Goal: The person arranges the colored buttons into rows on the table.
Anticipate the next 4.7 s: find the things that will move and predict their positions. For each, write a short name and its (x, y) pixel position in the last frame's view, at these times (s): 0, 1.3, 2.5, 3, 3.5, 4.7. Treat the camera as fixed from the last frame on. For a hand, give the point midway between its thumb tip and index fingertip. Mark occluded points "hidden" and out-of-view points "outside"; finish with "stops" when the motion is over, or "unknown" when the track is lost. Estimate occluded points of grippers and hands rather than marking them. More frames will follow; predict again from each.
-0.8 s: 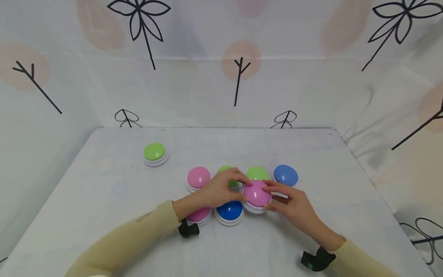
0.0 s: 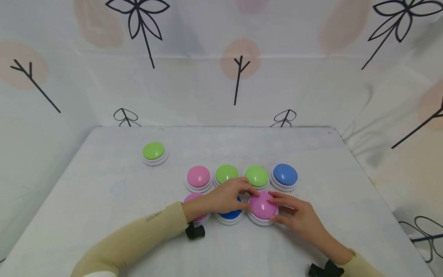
left hand: (263, 204) (262, 202) (226, 180) (192, 171) (166, 162) (156, 147)
right hand: (275, 211) (273, 207) (258, 185) (230, 176) (203, 165) (162, 143)

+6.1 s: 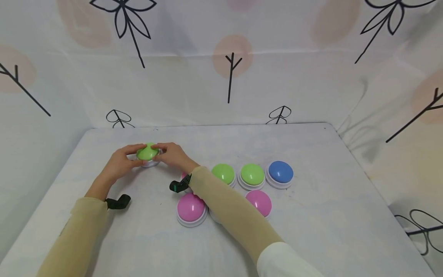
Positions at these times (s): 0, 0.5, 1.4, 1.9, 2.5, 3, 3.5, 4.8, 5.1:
green button with white base: (147, 154) (147, 152) (167, 138) (198, 138) (228, 149) (249, 161) (266, 172) (291, 198) (292, 201)
left hand: (151, 153) (150, 151) (171, 139) (200, 139) (230, 150) (250, 160) (266, 171) (288, 196) (289, 198)
right hand: (157, 153) (158, 151) (175, 139) (207, 140) (239, 152) (260, 164) (276, 176) (303, 202) (305, 205)

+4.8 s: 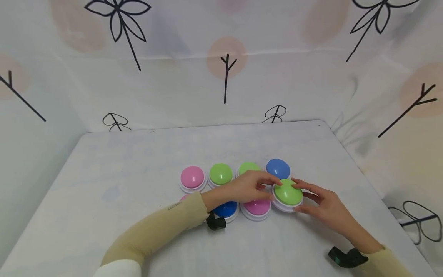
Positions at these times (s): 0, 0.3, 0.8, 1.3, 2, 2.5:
right hand: (300, 198) (301, 201) (301, 204) (298, 203) (298, 201) (298, 184)

